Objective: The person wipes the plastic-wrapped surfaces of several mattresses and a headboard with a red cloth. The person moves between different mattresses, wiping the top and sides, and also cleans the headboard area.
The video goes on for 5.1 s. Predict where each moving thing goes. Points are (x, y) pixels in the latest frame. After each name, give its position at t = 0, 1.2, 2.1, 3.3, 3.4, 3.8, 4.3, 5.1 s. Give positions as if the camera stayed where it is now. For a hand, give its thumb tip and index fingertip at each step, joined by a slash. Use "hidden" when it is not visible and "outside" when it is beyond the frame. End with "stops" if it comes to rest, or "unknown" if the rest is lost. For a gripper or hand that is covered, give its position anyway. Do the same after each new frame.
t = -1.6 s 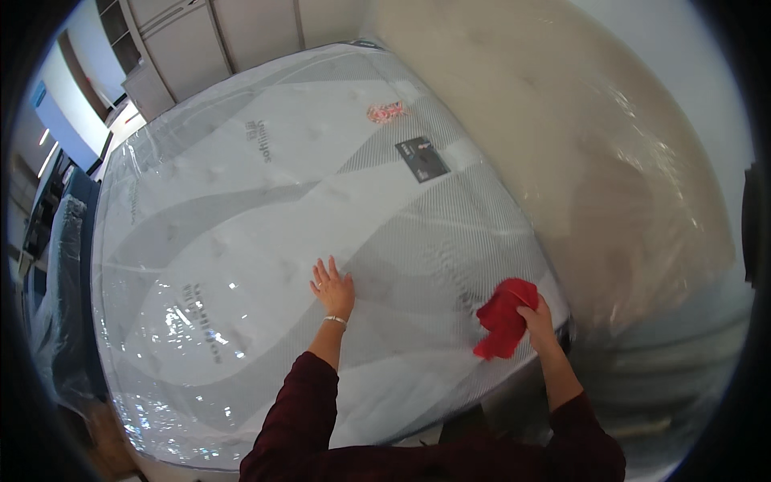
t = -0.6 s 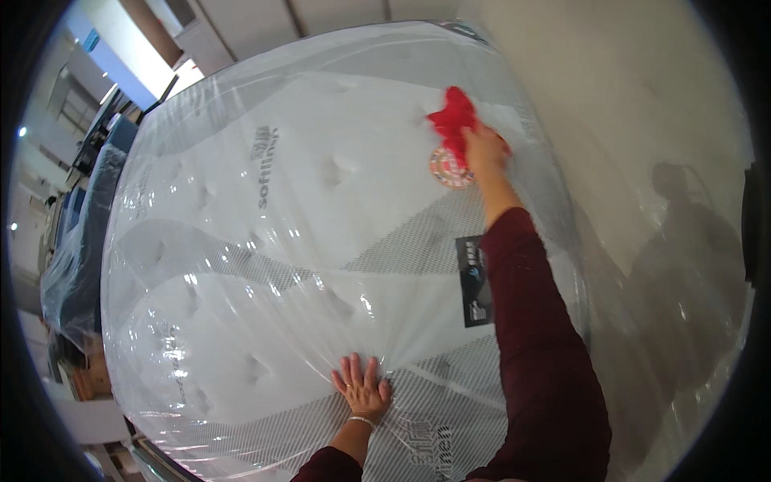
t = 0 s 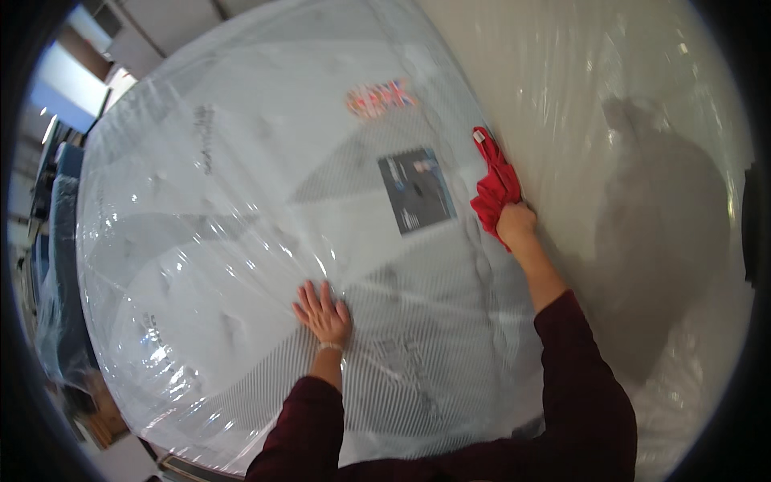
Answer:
red cloth: (495, 188) (482, 425) hidden hidden hidden hidden hidden hidden
left hand: (339, 303)/(323, 283) (351, 470)/(361, 459) unknown
right hand: (509, 215)/(511, 214) (488, 442)/(492, 437) unknown

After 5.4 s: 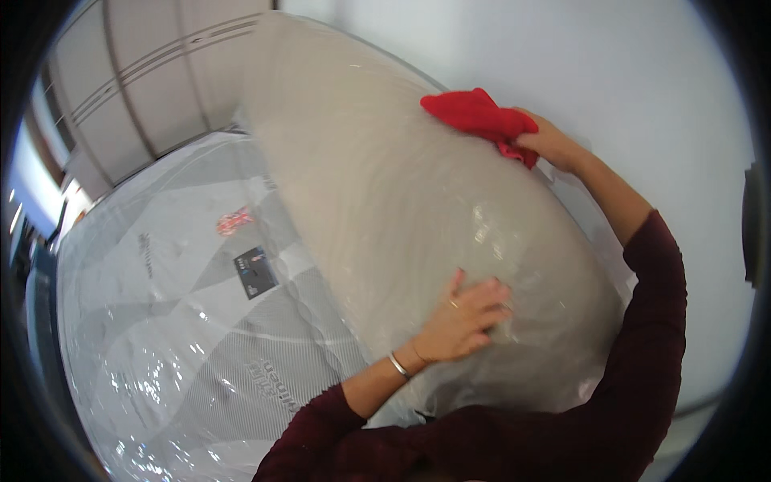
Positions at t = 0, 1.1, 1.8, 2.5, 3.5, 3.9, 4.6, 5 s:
red cloth: (484, 118) (669, 378) hidden hidden hidden hidden hidden outside
left hand: (492, 341)/(505, 313) (581, 435)/(608, 410) (533, 397)/(552, 372) unknown
right hand: (519, 142)/(498, 121) (680, 385)/(684, 371) unknown

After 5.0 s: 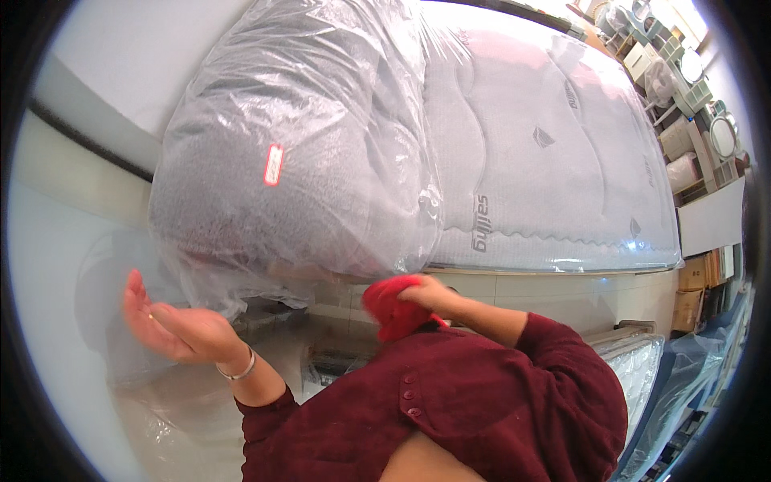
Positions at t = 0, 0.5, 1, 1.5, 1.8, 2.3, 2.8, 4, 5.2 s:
red cloth: (395, 306) (502, 46) (442, 313) (526, 103) (417, 256) (505, 205) (605, 238) outside (379, 80)
left hand: (153, 306)/(128, 287) (192, 211)/(172, 195) (256, 215)/(220, 206) (413, 257)/(415, 249) (408, 243)/(407, 233) (446, 277)/(446, 265) (489, 270)/(485, 264) (315, 115)/(300, 105) (268, 127)/(248, 126)
right hand: (402, 293)/(395, 290) (486, 60)/(493, 51) (455, 305)/(447, 310) (526, 112)/(528, 106) (430, 281)/(426, 280) (485, 223)/(488, 213) (610, 244)/(606, 247) (391, 39)/(382, 22) (381, 88)/(378, 78)

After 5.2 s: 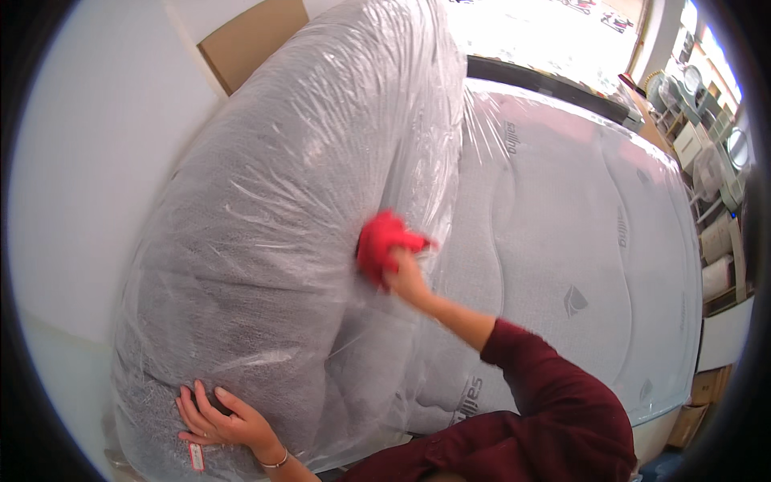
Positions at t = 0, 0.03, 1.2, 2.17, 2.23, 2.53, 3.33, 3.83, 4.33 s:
red cloth: (384, 245) (383, 266) (623, 398) (583, 368) (593, 374) (638, 385) (678, 379) hidden (696, 352)
left hand: (213, 396)/(194, 389) (212, 395)/(193, 389) (516, 406)/(516, 393) (580, 386)/(575, 377) (591, 390)/(588, 381) (632, 404)/(635, 394) (674, 394)/(676, 387) unknown
right hand: (385, 259)/(384, 241) (384, 295)/(381, 280) (623, 424)/(624, 424) (608, 473)/(608, 471) (611, 474)/(610, 472) (624, 477)/(622, 477) unknown

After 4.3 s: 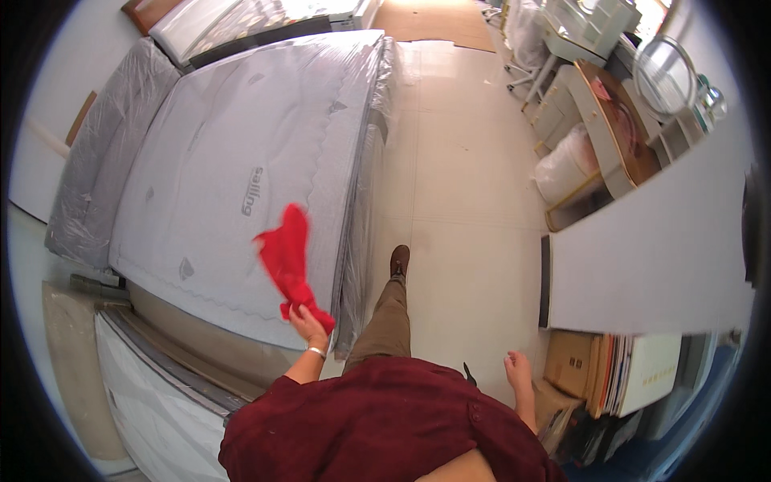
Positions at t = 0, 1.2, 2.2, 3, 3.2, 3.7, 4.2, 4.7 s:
red cloth: (289, 263) (331, 132) (425, 15) (395, 15) (384, 44) (303, 59) (327, 61) (296, 54)
left hand: (304, 304)/(295, 303) (345, 109)/(336, 117) (416, 10)/(421, 15) (355, 34)/(349, 38) (327, 48)/(317, 49) (329, 50)/(320, 52) (337, 53)/(327, 55) (344, 53)/(334, 55)
right hand: (506, 360)/(509, 354) (523, 140)/(522, 143) (454, 25)/(454, 34) (395, 13)/(393, 17) (384, 41)/(381, 46) (306, 55)/(304, 62) (320, 61)/(321, 65) (296, 53)/(294, 56)

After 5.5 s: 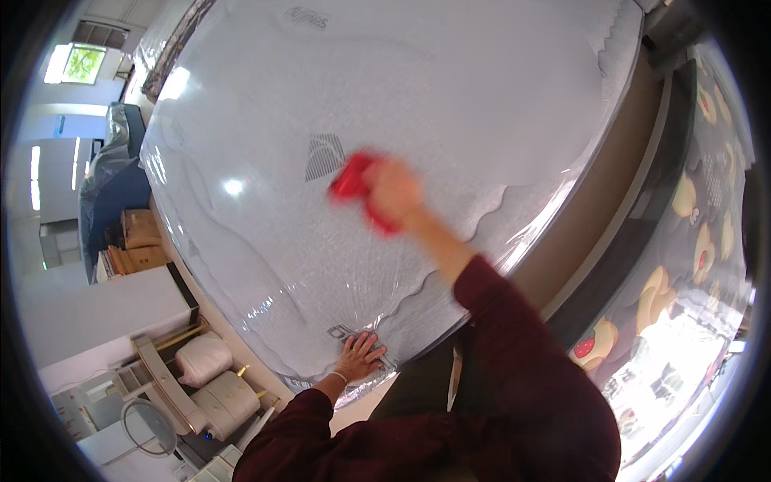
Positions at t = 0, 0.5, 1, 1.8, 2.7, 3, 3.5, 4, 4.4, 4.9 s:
red cloth: (364, 186) (582, 238) (622, 147) (629, 130) (563, 198) (415, 226) (582, 165) (557, 151) (586, 137) (606, 93)
left hand: (381, 366)/(385, 350) (394, 342)/(395, 334) (478, 292)/(475, 289) (427, 168)/(423, 156) (404, 199)/(397, 187) (348, 247)/(332, 239) (516, 107)/(514, 88) (583, 88)/(581, 69) (574, 92)/(569, 73) (569, 109)/(565, 88)
right hand: (383, 183)/(386, 183) (579, 247)/(591, 231) (620, 148)/(628, 132) (631, 124)/(638, 112) (564, 239)/(565, 211) (432, 215)/(432, 213) (592, 172)/(584, 168) (569, 151)/(560, 143) (589, 129)/(579, 125) (619, 96)/(615, 98)

